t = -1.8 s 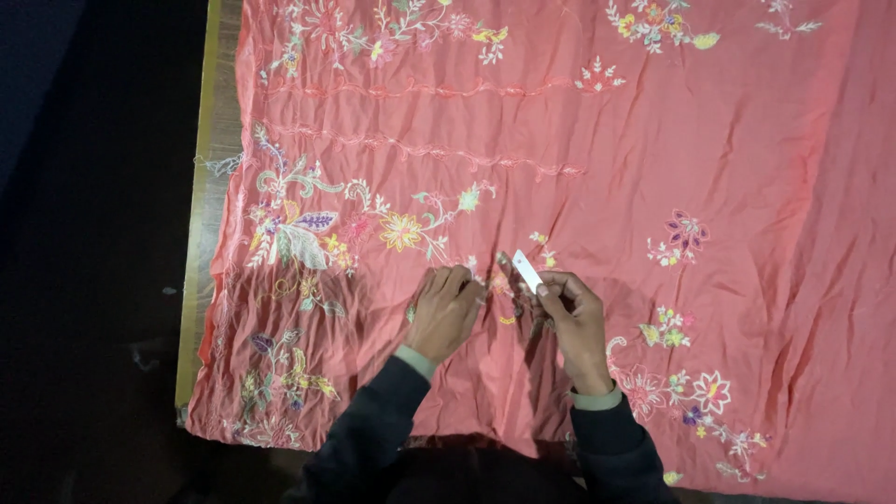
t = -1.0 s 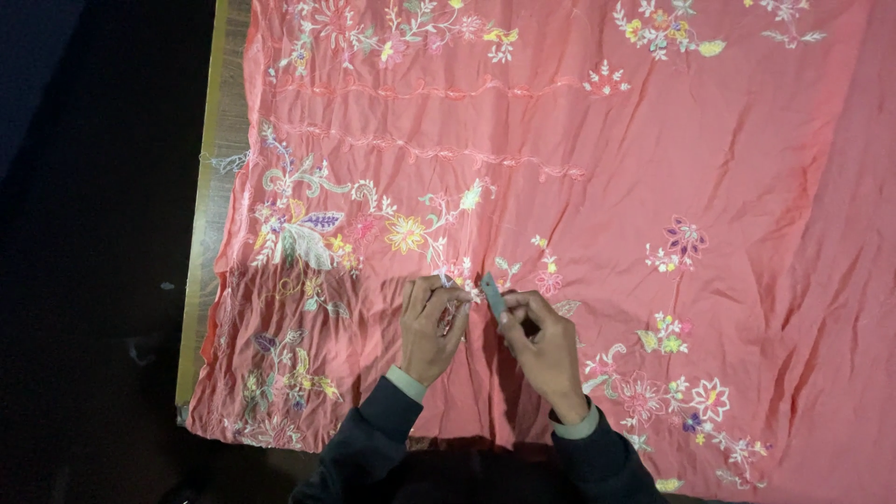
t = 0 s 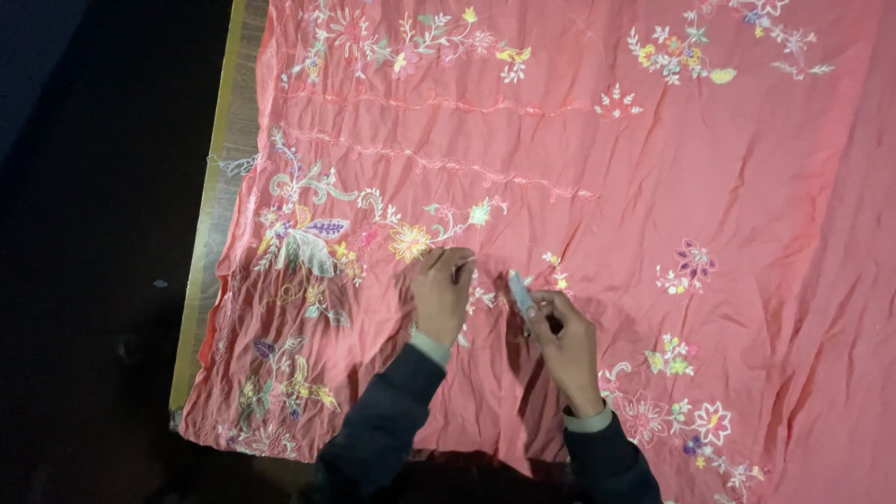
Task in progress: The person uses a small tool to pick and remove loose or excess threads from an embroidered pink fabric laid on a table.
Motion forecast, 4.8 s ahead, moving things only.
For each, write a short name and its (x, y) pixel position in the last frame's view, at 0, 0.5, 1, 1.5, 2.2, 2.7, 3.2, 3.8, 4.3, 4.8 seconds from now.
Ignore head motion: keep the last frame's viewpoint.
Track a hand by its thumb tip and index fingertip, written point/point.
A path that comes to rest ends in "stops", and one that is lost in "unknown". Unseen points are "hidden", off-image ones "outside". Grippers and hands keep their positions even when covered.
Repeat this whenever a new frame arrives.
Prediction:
small flat metal blade: (521, 294) (556, 287) (572, 289) (525, 254) (498, 223) (474, 289) (521, 287) (543, 283) (531, 274) (453, 255)
left hand: (469, 262)/(467, 254) (466, 247)/(463, 245) (461, 253)/(458, 253) (479, 256)/(468, 255) (474, 250)/(479, 248) (455, 285)/(460, 281) (462, 270)/(446, 259) (446, 267)/(444, 263) (436, 260)/(439, 255) (431, 261)/(434, 258)
right hand: (531, 312)/(529, 297) (560, 302)/(565, 290) (573, 305)/(578, 295) (524, 269)/(523, 269) (505, 236)/(507, 238) (486, 297)/(480, 287) (538, 298)/(532, 292) (554, 296)/(551, 289) (538, 285)/(536, 277) (461, 263)/(457, 254)

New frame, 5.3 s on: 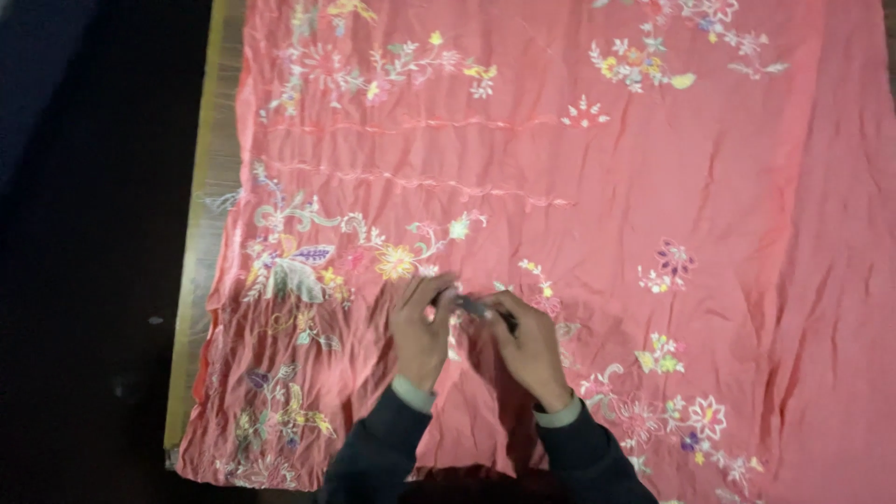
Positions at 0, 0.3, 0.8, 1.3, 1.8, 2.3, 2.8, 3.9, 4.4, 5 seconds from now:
small flat metal blade: (472, 305) (553, 302) (579, 271) (576, 280) (561, 269) (529, 262) (465, 243) (509, 270) (458, 200) (472, 212)
left hand: (458, 283)/(459, 274) (499, 259)/(497, 255) (505, 264)/(497, 261) (505, 263)/(499, 262) (513, 265)/(515, 250) (508, 286)/(503, 286) (474, 285)/(476, 285) (432, 242)/(434, 241) (444, 239)/(440, 234) (423, 232)/(424, 228)
right hand: (486, 311)/(479, 304) (567, 317)/(562, 307) (584, 293)/(584, 282) (582, 297)/(583, 289) (570, 288)/(570, 278) (541, 280)/(539, 268) (480, 258)/(478, 249) (516, 286)/(516, 283) (461, 219)/(468, 213) (468, 233)/(475, 226)

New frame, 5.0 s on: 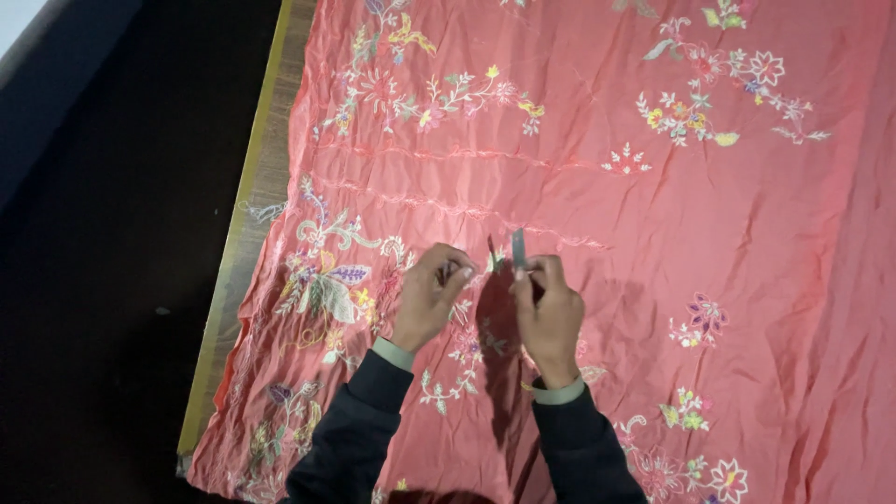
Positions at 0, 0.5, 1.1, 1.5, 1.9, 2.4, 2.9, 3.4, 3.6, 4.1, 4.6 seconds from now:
small flat metal blade: (519, 252) (465, 261) (481, 321) (455, 342) (469, 338) (471, 338) (454, 351) (488, 339) (639, 374) (460, 306) (291, 279)
pink embroidered fabric: (582, 274) (582, 274) (582, 274) (582, 274) (582, 274) (582, 274) (582, 274) (582, 274) (581, 273) (558, 269) (577, 279)
tangle of whitish threads: (266, 211) (266, 211) (266, 211) (249, 187) (183, 215) (106, 240) (188, 236) hidden hidden hidden hidden
left hand: (470, 268)/(472, 264) (436, 266)/(439, 268) (376, 288)/(379, 295) (282, 208)/(278, 204) (155, 223)/(165, 219) (105, 235)/(105, 220) (168, 267)/(148, 222) (283, 263)/(277, 237) (255, 254)/(255, 254) (234, 262)/(241, 266) (226, 282)/(231, 280)
right hand: (514, 273)/(520, 266) (476, 272)/(474, 263) (494, 333)/(488, 322) (466, 359)/(463, 349) (481, 354)/(478, 348) (479, 356)/(478, 348) (464, 369)/(464, 358) (499, 359)/(499, 356) (633, 392)/(629, 392) (472, 329)/(471, 325) (308, 288)/(312, 275)

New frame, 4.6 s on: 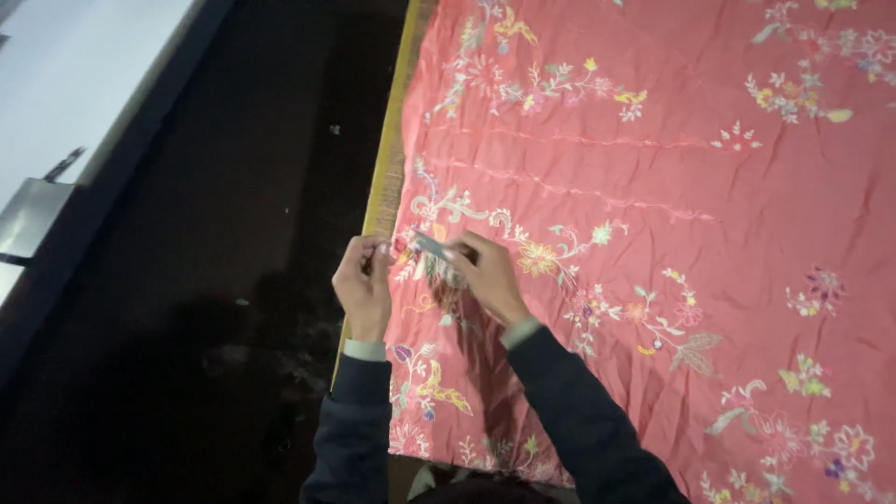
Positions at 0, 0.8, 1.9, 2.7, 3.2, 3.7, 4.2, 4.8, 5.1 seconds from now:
small flat metal blade: (431, 246) (640, 331) (578, 322) (566, 317) (728, 341) (737, 323) (710, 295) (664, 294) (648, 318)
left hand: (386, 245)/(391, 243) (547, 292)/(547, 287) (554, 283)/(563, 285) (457, 268)/(462, 263) (473, 273)/(476, 267) (656, 311)/(656, 305) (652, 313)/(649, 306) (674, 312)/(681, 309) (625, 309)/(631, 305)
right hand: (447, 255)/(448, 243) (640, 346)/(638, 344) (593, 329)/(588, 320) (577, 334)/(575, 320) (726, 353)/(723, 352) (742, 338)/(738, 338) (718, 313)/(716, 311) (680, 316)/(677, 309) (666, 331)/(662, 325)

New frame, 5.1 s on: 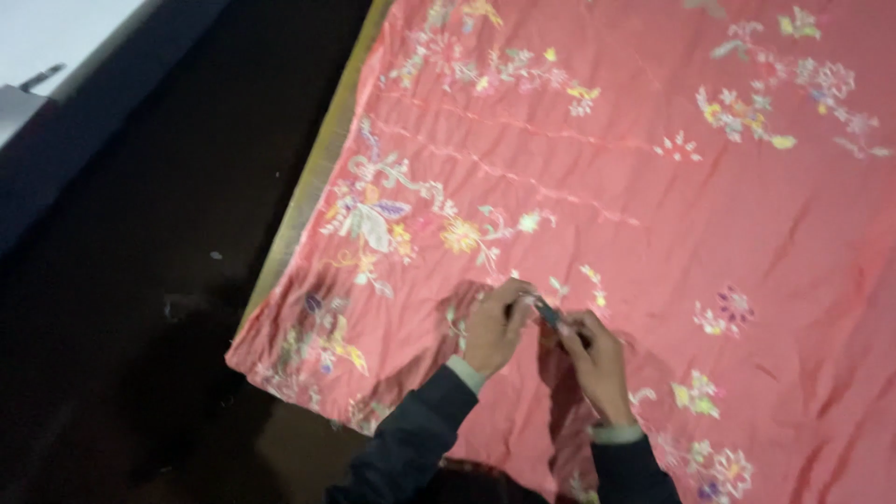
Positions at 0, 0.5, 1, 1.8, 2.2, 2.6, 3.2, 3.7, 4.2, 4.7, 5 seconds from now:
small flat metal blade: (547, 314) (680, 292) (700, 297) (767, 300) (729, 157) (696, 289) (625, 480) (564, 473) (546, 454) outside outside
pink embroidered fabric: (616, 252) (616, 252) (607, 260) (635, 177) (641, 137) (601, 173) (542, 339) stops
long thin pink thread: hidden hidden hidden hidden hidden hidden hidden hidden (506, 336) (448, 350) (461, 357)
left hand: (520, 297)/(529, 295) (360, 160)/(354, 161) (355, 163)/(351, 155) (346, 194)/(350, 163) (399, 114)/(403, 90) (344, 201)/(342, 173) (204, 266)/(218, 261) (163, 239)/(142, 205) (495, 366)/(500, 349) (459, 361)/(462, 361) (459, 359)/(478, 369)
right hand: (562, 328)/(560, 323) (679, 310)/(680, 310) (708, 314)/(704, 312) (769, 317)/(779, 302) (731, 185)/(731, 191) (690, 308)/(693, 311) (621, 493)/outside (558, 497)/(558, 503) (550, 480)/(542, 490) outside outside

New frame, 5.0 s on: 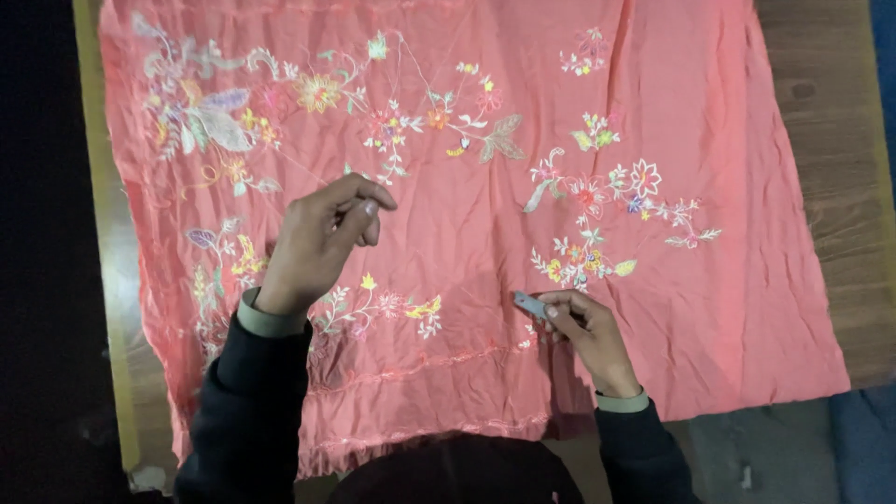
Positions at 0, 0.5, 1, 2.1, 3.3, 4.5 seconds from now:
small flat metal blade: (532, 305) (522, 338) outside (228, 150) (270, 343) (339, 257)
long thin pink thread: (367, 203) (338, 188) (322, 183) outside hidden hidden
left hand: (367, 206)/(389, 206) (337, 188)/(363, 187) (338, 198)/(373, 200) outside/(60, 287) unknown
right hand: (548, 310)/(538, 300) (533, 319)/(521, 325) (505, 1)/outside (256, 167)/(251, 164) (288, 354)/(281, 338) (349, 270)/(348, 264)

